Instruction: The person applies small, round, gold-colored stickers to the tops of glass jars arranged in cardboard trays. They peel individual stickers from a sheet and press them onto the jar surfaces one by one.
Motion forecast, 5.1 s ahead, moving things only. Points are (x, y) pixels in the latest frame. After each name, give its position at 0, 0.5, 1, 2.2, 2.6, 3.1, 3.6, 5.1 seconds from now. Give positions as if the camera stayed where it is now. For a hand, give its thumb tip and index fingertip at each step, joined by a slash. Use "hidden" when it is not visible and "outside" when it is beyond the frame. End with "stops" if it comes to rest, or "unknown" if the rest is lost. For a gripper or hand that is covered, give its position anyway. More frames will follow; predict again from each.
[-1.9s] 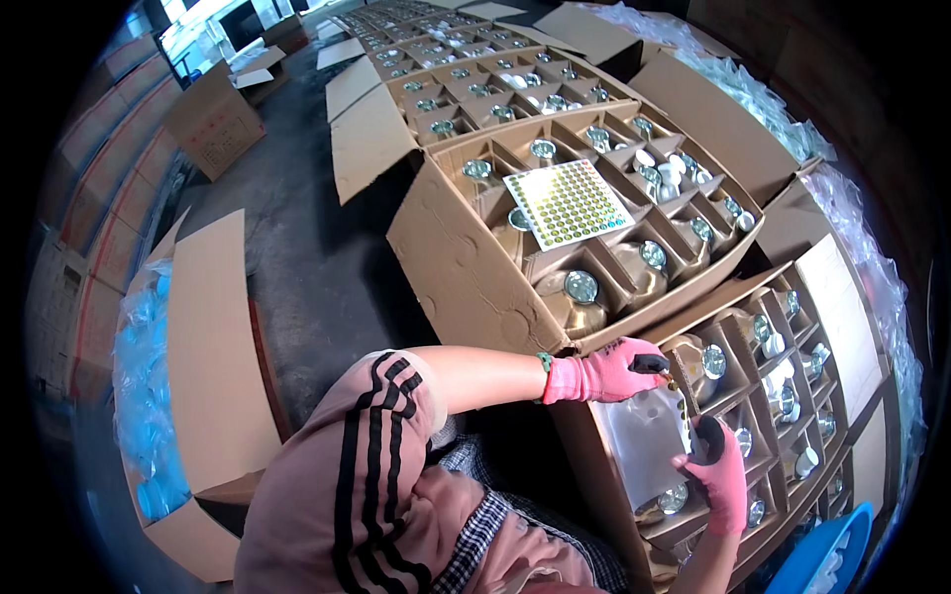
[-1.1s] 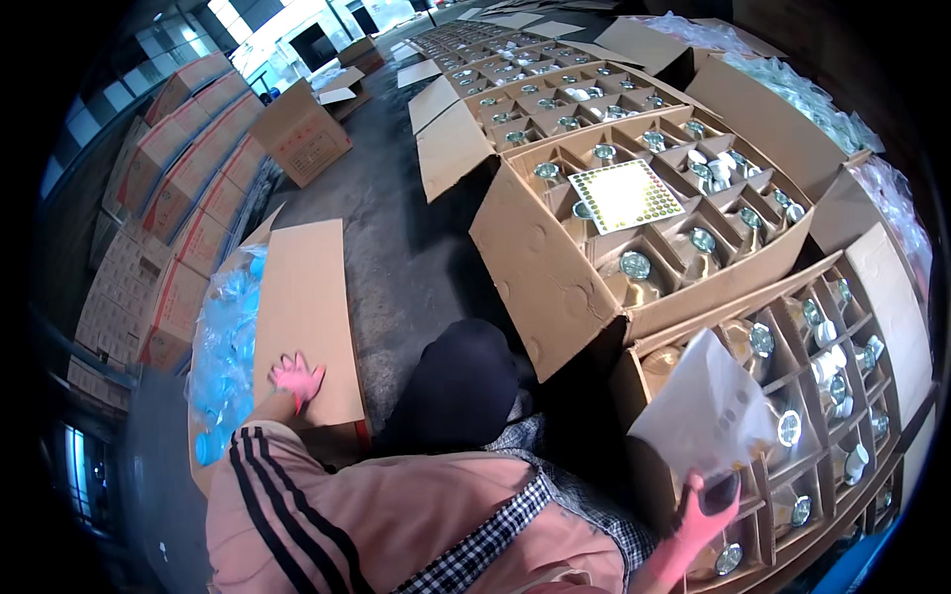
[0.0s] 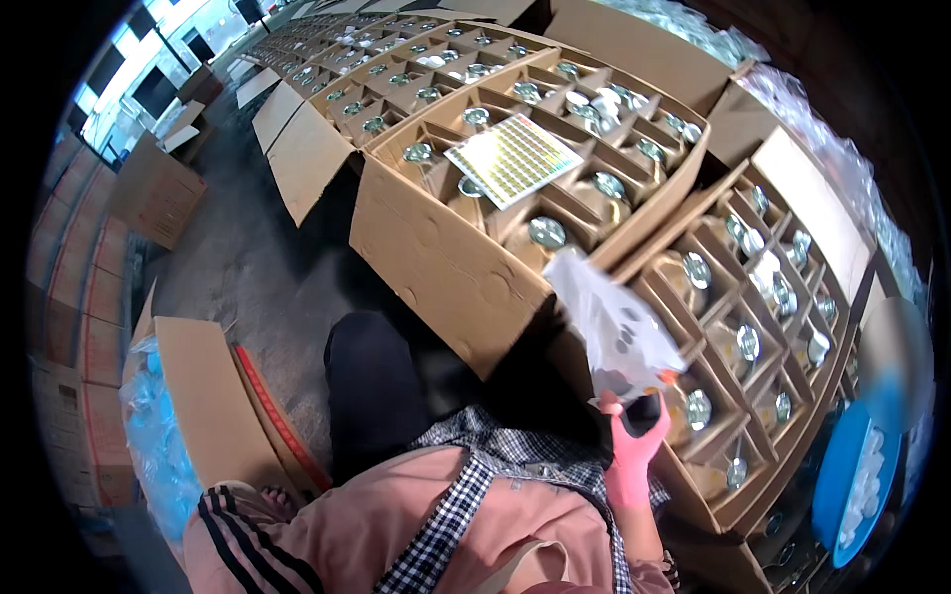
white backing sheet with a row of gold stickers: (614, 327) (513, 282) (523, 293) (530, 177) (534, 179) (558, 187) (425, 113) (390, 157)
full sheet of round gold stickers: (513, 159) (513, 159) (513, 159) (513, 159) (495, 153) (359, 67) (332, 67) (351, 65)
left hand: (294, 468)/(287, 454) (289, 380)/(287, 375) (311, 215)/(317, 212) (420, 148)/(414, 129) (481, 155)/(476, 141) (339, 77)/(342, 75) (323, 80)/(304, 79) (393, 138)/(400, 130)
right hand: (608, 397)/(641, 375) (521, 305)/(528, 298) (512, 309)/(530, 309) (537, 207)/(533, 206) (542, 211)/(537, 207) (536, 227)/(551, 227) (410, 125)/(435, 125) (399, 165)/(424, 169)

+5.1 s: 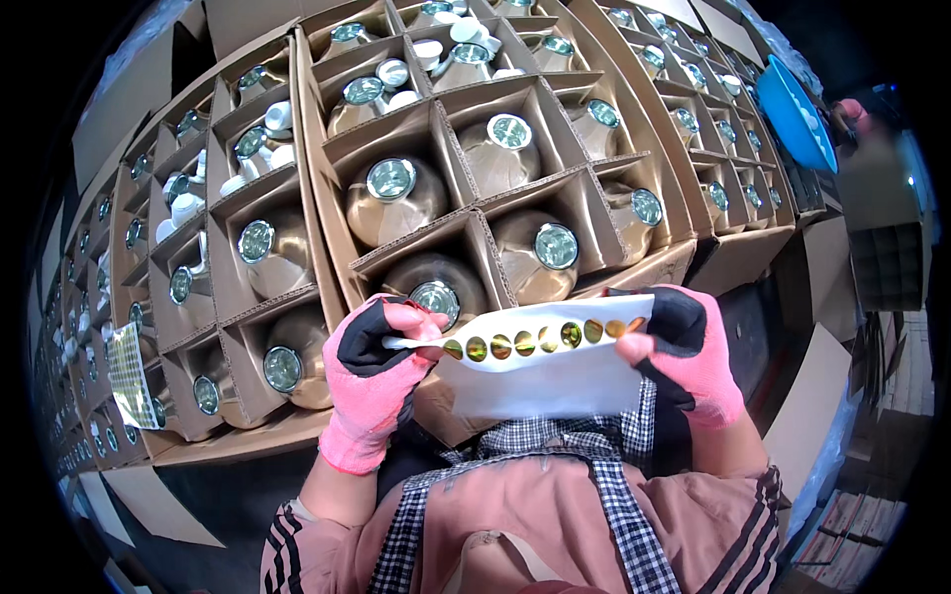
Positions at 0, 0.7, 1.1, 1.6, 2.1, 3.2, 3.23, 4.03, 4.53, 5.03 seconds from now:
white backing sheet with a row of gold stickers: (542, 361) (533, 351) (531, 374) (543, 362) (526, 370) (517, 396) (517, 397) (501, 413) (529, 398) (534, 396)
left hand: (433, 346)/(417, 325) (449, 362)/(441, 325) (433, 359)/(438, 336) (427, 345)/(431, 329) (414, 332)/(425, 329) (505, 387)/(499, 371) (504, 387)/(499, 371) (471, 368)/(469, 359) (460, 346)/(469, 346) (482, 347)/(488, 353)
right hand: (609, 348)/(610, 308) (602, 312)/(606, 293) (607, 300)/(602, 278) (608, 309)/(601, 277) (599, 313)/(606, 290) (542, 386)/(552, 360) (542, 385)/(551, 358) (531, 389)/(502, 343) (585, 336)/(580, 311) (629, 235)/(627, 227)

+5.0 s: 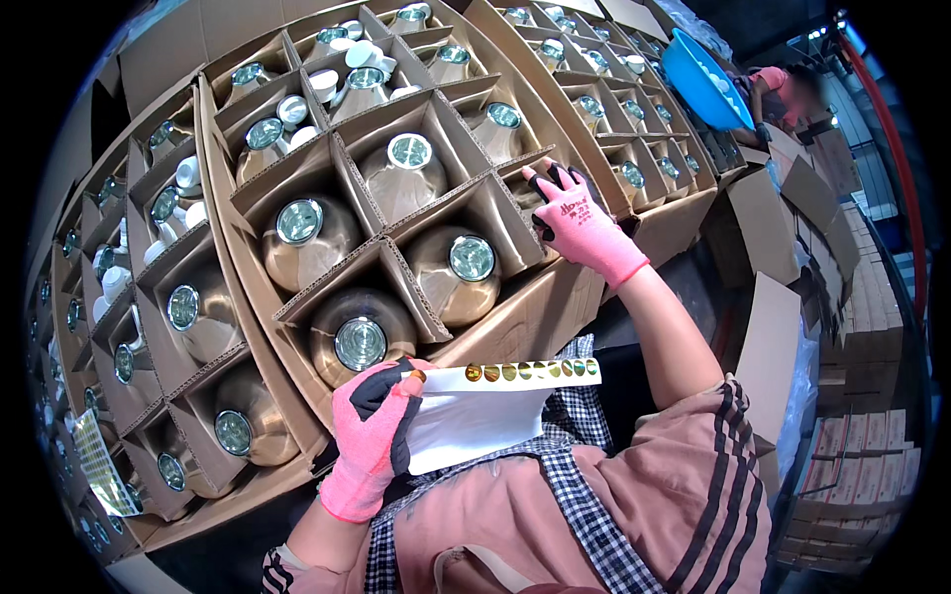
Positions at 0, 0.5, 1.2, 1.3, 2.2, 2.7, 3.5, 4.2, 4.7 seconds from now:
white backing sheet with a row of gold stickers: (478, 413) (473, 416) (449, 420) (452, 424) (463, 421) (515, 429) (451, 408) (449, 402) (498, 394)
left hand: (415, 375)/(425, 379) (408, 376)/(419, 381) (427, 400)/(429, 389) (434, 404)/(432, 393) (441, 387)/(447, 383) (494, 432)/(491, 417) (456, 429)/(434, 379) (441, 388)/(438, 379) (534, 467)/(532, 454)
right hand: (548, 232)/(545, 224) (545, 220)/(541, 210) (472, 404)/(477, 365) (472, 398)/(472, 360) (498, 375)/(483, 364) (471, 296)/(468, 289) (491, 390)/(493, 360) (482, 380)/(471, 367) (388, 383)/(379, 372)

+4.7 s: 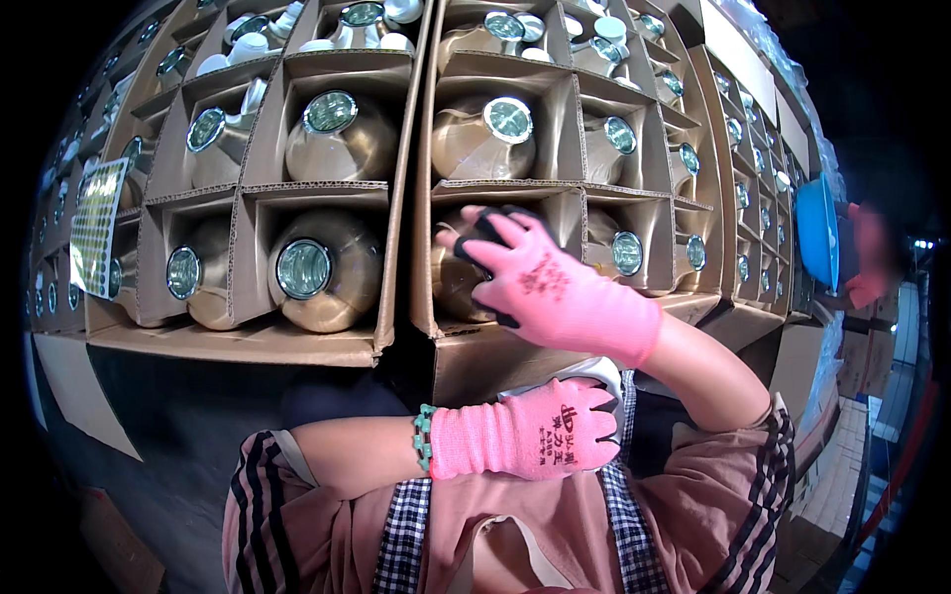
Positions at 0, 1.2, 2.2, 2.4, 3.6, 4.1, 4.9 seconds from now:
white backing sheet with a row of gold stickers: (587, 379) (608, 387) (581, 360) (582, 376) (570, 365) (590, 397) (581, 382)
left hand: (582, 459)/(588, 446) (574, 432)/(599, 406) (550, 359)/(572, 332) (548, 368)/(571, 339) (558, 339)/(557, 325) (583, 364)/(577, 354) (593, 337)/(580, 324)
right hand: (502, 315)/(497, 300) (565, 288)/(561, 188) (623, 364)/(640, 343) (618, 369)/(636, 350) (609, 357)/(619, 342) (599, 191)/(610, 175) (523, 118)/(523, 81)

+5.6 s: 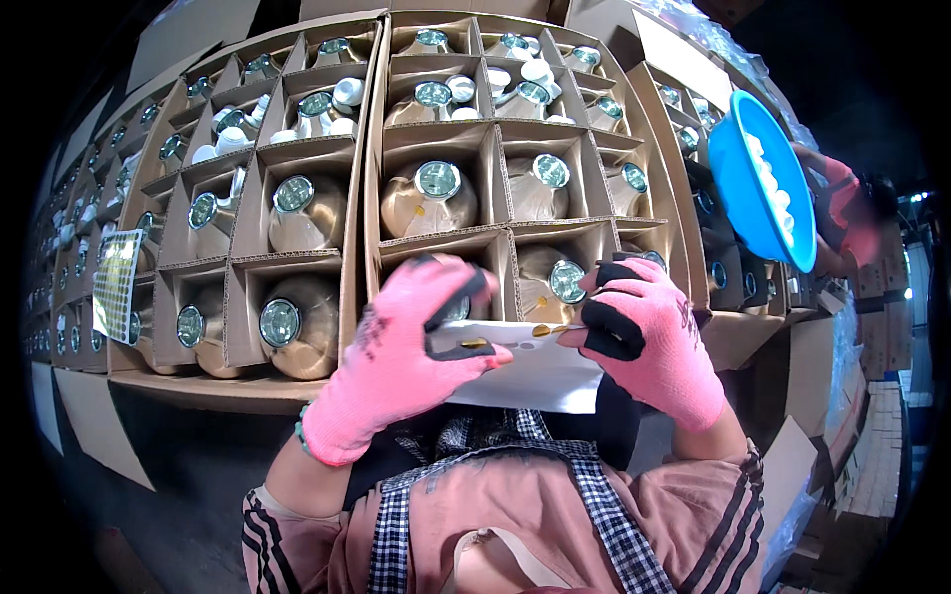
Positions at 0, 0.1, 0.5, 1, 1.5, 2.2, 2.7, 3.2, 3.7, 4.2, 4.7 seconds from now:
white backing sheet with a row of gold stickers: (528, 367) (537, 364) (562, 356) (559, 356) (570, 381) (572, 376) (572, 337) (573, 334) (571, 333) (577, 342) (573, 341)
left hand: (485, 345)/(477, 284) (500, 343)/(493, 316) (541, 332)/(527, 315) (542, 319)/(524, 308) (554, 335)/(537, 318) (555, 333)/(541, 314) (542, 305)/(534, 287) (548, 303)/(532, 283) (544, 299)/(531, 285) (547, 306)/(534, 290) (537, 308)/(527, 291)
right hand: (574, 342)/(593, 323) (575, 339)/(590, 311) (599, 334)/(597, 312) (597, 324)/(593, 306) (570, 205)/(573, 193) (551, 189)/(554, 169) (608, 301)/(611, 284) (607, 291)/(603, 277) (610, 300)/(603, 288) (634, 178)/(636, 169) (616, 181)/(608, 169)

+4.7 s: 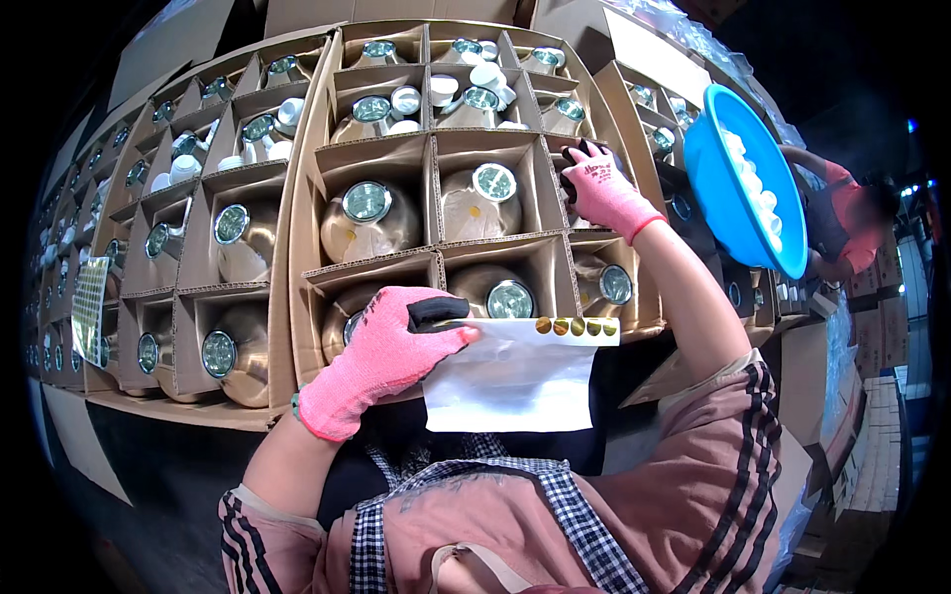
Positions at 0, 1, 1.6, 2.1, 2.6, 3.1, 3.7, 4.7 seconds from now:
white backing sheet with a row of gold stickers: (513, 374) (514, 363) (514, 364) (513, 362) (511, 354) (514, 350) (514, 348) (496, 380)
left hand: (470, 339)/(461, 319) (468, 327)/(461, 315) (472, 327)/(459, 313) (471, 331)/(462, 311) (470, 322)/(458, 305) (464, 308)/(455, 296) (458, 313)/(456, 296) (470, 323)/(455, 306)
right hand: (578, 189)/(570, 177) (553, 308)/(557, 294) (588, 166)/(592, 155) (552, 123)/(554, 113) (561, 91)/(573, 85) (567, 296)/(572, 277) (562, 292)/(571, 281) (543, 319)/(530, 293)

